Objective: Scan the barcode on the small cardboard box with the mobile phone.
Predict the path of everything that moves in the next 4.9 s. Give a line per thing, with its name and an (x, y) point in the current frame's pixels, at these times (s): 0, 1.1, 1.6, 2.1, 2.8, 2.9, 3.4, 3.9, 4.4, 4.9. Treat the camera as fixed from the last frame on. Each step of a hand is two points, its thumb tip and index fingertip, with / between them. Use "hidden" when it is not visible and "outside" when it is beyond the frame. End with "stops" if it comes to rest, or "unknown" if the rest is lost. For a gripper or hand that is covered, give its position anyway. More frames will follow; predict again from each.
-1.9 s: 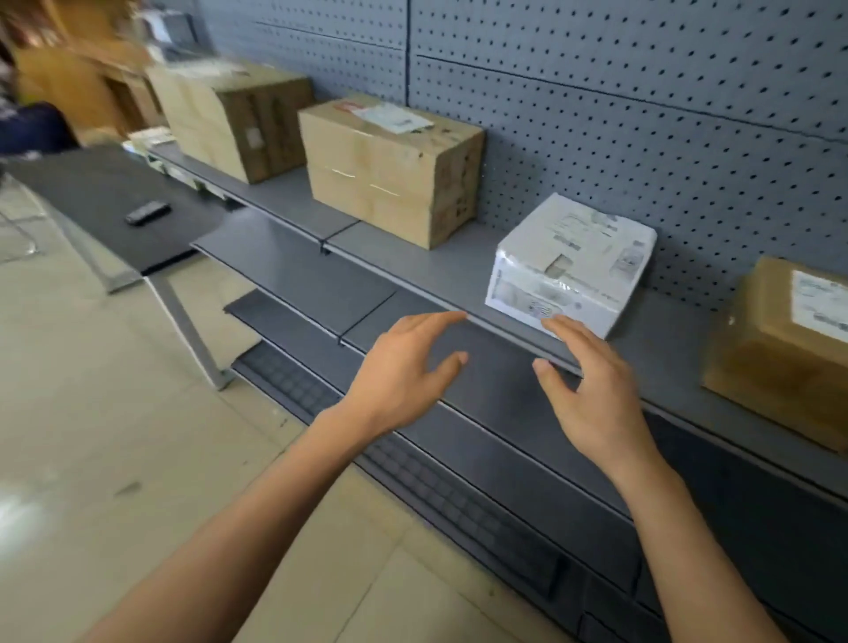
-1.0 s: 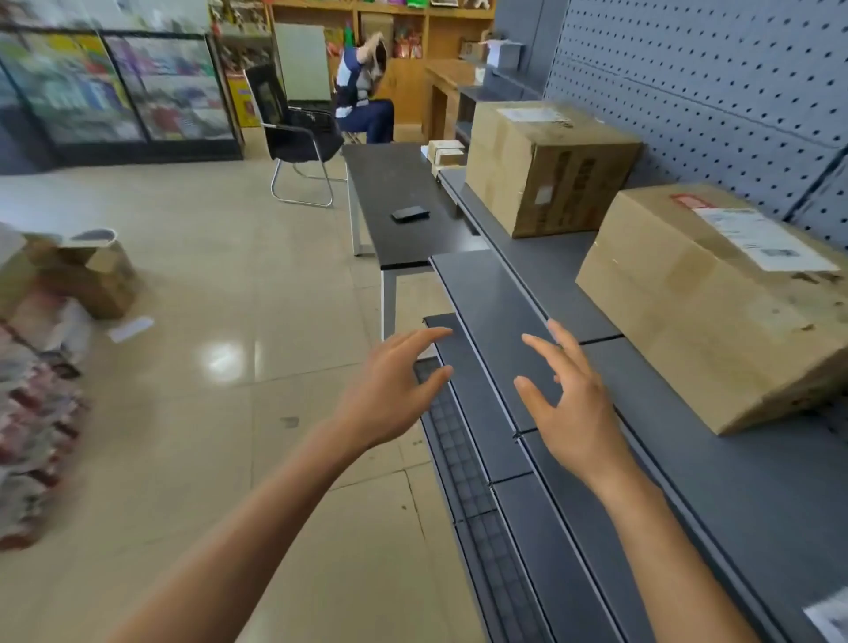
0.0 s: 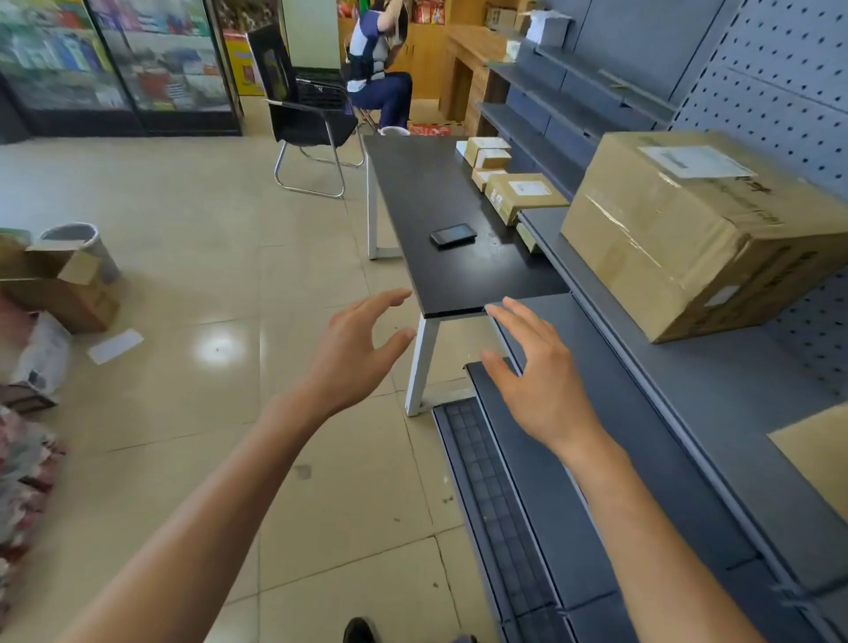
black mobile phone: (453, 236) (453, 236) (453, 236) (453, 236) (453, 236) (453, 236) (453, 236) (456, 235) (459, 234) (502, 211)
left hand: (408, 327)/(405, 289) (395, 193)/(392, 178) (361, 150)/(363, 141) (400, 148)/(407, 142) (481, 156)/(492, 153) (484, 161)/(496, 159) (488, 171)/(498, 178) (484, 190)/(494, 195) (487, 193)/(497, 198) (508, 198)/(521, 202)
right hand: (487, 350)/(489, 305) (430, 203)/(430, 186) (393, 159)/(397, 147) (427, 159)/(434, 151) (499, 179)/(514, 178) (497, 187)/(513, 186) (455, 223)/(478, 232) (442, 228)/(464, 243) (443, 228)/(467, 240) (488, 202)/(511, 223)

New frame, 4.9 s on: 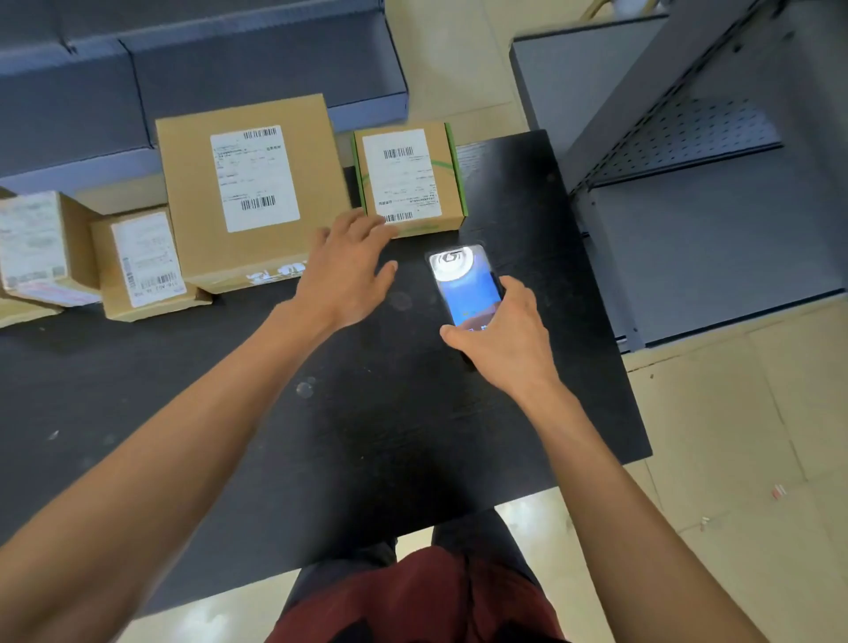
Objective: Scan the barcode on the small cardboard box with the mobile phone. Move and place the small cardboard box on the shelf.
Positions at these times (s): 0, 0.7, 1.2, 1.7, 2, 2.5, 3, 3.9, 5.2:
black mobile phone: (466, 292) (455, 234) (447, 229) (461, 309) (456, 337) (457, 351) (461, 360) stops
small cardboard box with green edges: (409, 179) (409, 179) (409, 179) (409, 179) (409, 179) (409, 179) (409, 179) (432, 193) (677, 391)
left hand: (389, 264)/(390, 229) (379, 264)/(369, 223) (381, 267)/(371, 225) (380, 276)/(376, 244) (387, 331)/(387, 301) (392, 356)/(391, 320) (396, 263)/(386, 215) (416, 233)/(403, 215) (618, 450)/(635, 417)
right hand: (446, 327)/(504, 277) (434, 259)/(483, 222) (429, 254)/(472, 228) (443, 340)/(488, 291) (439, 369)/(483, 322) (442, 382)/(483, 342) (468, 277)/(478, 241) (478, 240)/(477, 204) (705, 471)/(727, 436)

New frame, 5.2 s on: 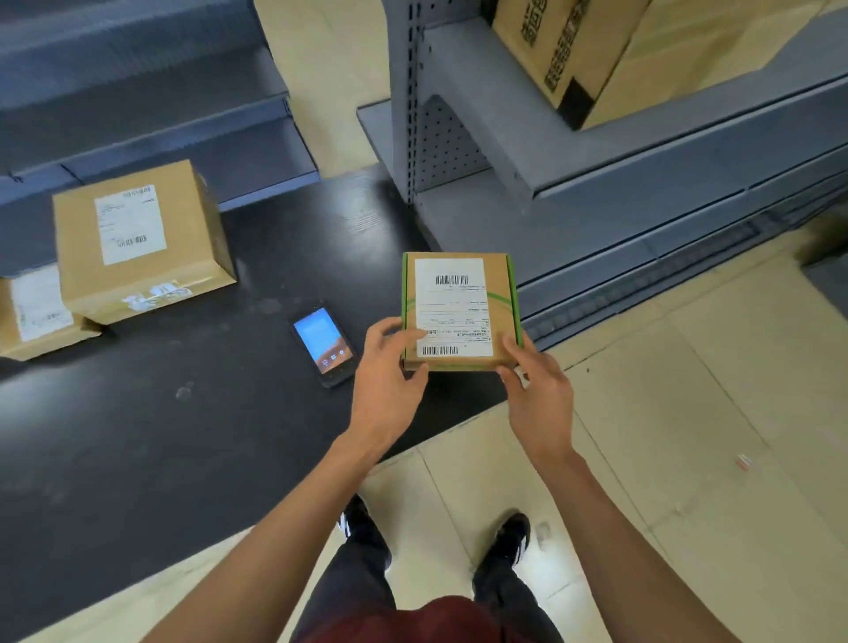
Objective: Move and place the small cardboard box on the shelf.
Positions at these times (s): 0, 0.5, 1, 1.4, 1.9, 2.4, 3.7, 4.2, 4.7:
small cardboard box with green edges: (458, 310) (529, 312) (537, 284) (554, 280) (530, 258) (518, 237) (514, 230) stops
left hand: (422, 369)/(424, 335) (512, 368)/(508, 336) (529, 331)/(515, 303) (553, 319)/(540, 299) (529, 303)/(523, 290) (514, 278)/(510, 268) (552, 380)/(522, 352) (449, 501)/(395, 474) (367, 523)/(321, 494)
right hand: (502, 375)/(506, 339) (582, 366)/(583, 332) (594, 328)/(592, 295) (609, 310)/(601, 283) (588, 283)/(579, 264) (573, 259)/(562, 240) (598, 335)/(574, 304) (527, 432)/(485, 389) (436, 444)/(392, 405)

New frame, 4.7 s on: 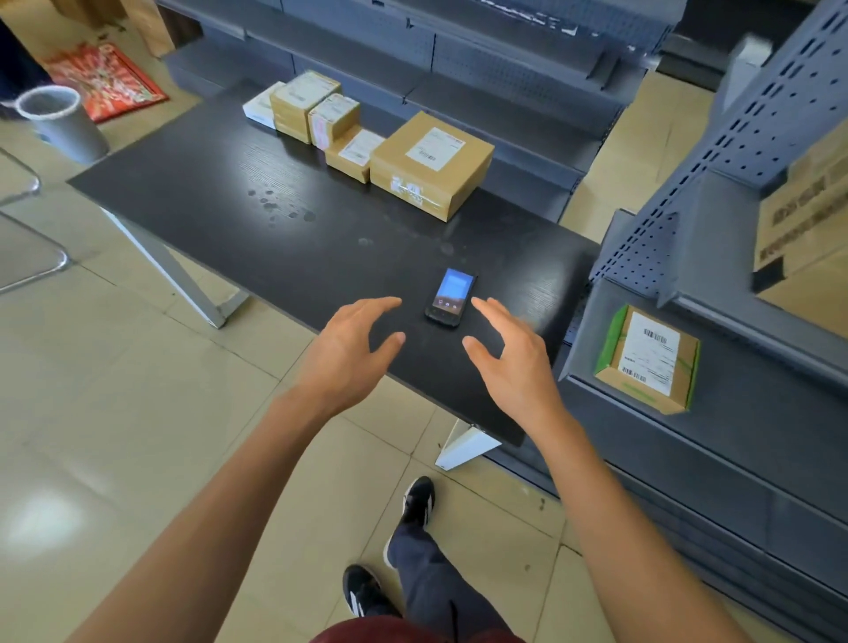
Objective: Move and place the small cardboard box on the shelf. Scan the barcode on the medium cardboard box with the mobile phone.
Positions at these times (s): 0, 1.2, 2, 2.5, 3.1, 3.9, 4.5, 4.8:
black mobile phone: (452, 296) (452, 296) (453, 298) (453, 297) (435, 213) (420, 208) (411, 262) (406, 288)
left hand: (397, 329)/(395, 296) (359, 216)/(369, 201) (411, 230)/(422, 223) (405, 196)/(415, 191) (383, 180)/(397, 163) (376, 187)/(394, 167) (373, 194)/(393, 165) (371, 193)/(393, 165)
right hand: (468, 339)/(471, 297) (416, 243)/(431, 232) (426, 289)/(474, 295) (427, 281)/(472, 287) (410, 177)/(455, 191) (391, 167)/(418, 175) (381, 222)/(426, 227) (378, 250)/(421, 249)

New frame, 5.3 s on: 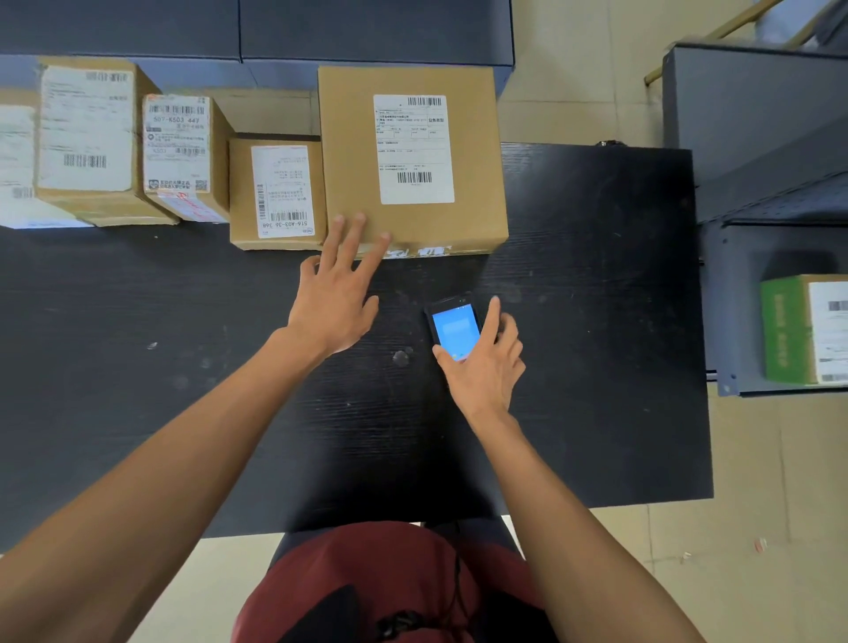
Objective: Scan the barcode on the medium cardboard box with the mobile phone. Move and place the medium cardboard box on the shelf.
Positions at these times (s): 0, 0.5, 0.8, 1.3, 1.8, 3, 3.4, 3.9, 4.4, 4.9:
medium square cardboard box with white label: (413, 160) (412, 160) (416, 161) (481, 175) (669, 365) outside outside outside outside outside
left hand: (374, 294)/(380, 231) (371, 255)/(358, 185) (378, 245)/(375, 196) (409, 270)/(417, 210) (537, 419)/(586, 371) outside outside outside outside outside
right hand: (437, 349)/(498, 303) (455, 255)/(486, 187) (456, 253)/(486, 197) (502, 296)/(547, 241) (625, 479)/(721, 465) outside outside outside outside outside

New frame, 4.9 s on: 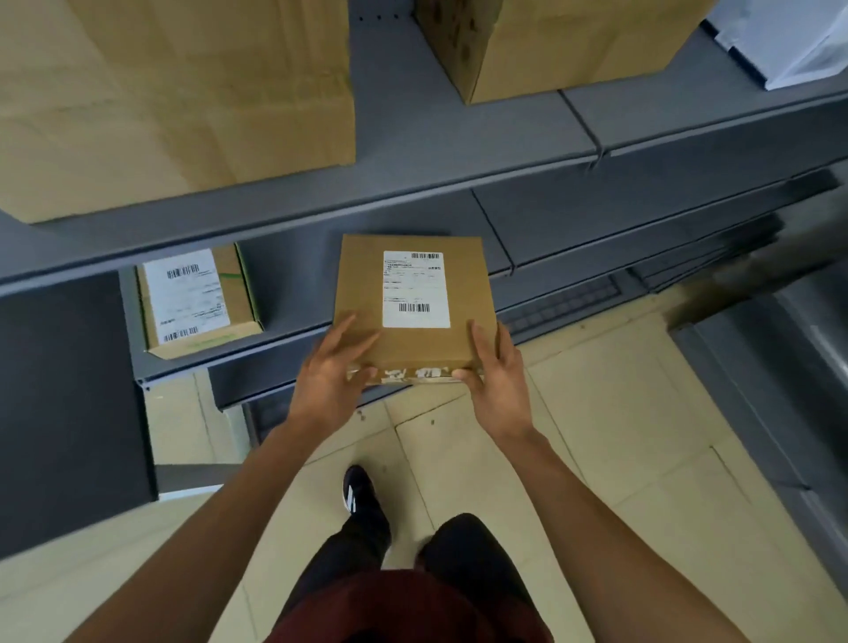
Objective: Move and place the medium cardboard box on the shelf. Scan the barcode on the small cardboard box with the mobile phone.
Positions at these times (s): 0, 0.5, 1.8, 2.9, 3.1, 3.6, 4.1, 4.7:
medium square cardboard box with white label: (415, 305) (425, 290) (385, 219) (385, 229) (385, 229) (385, 229) (385, 229) hidden
left hand: (371, 374)/(375, 336) (401, 365)/(400, 330) (373, 284)/(363, 253) (419, 336)/(407, 314) (387, 373)/(365, 349) outside outside outside
right hand: (462, 368)/(476, 323) (485, 338)/(487, 300) (442, 261)/(440, 224) (487, 291)/(461, 264) (437, 329)/(413, 298) (154, 561)/(99, 516) outside outside

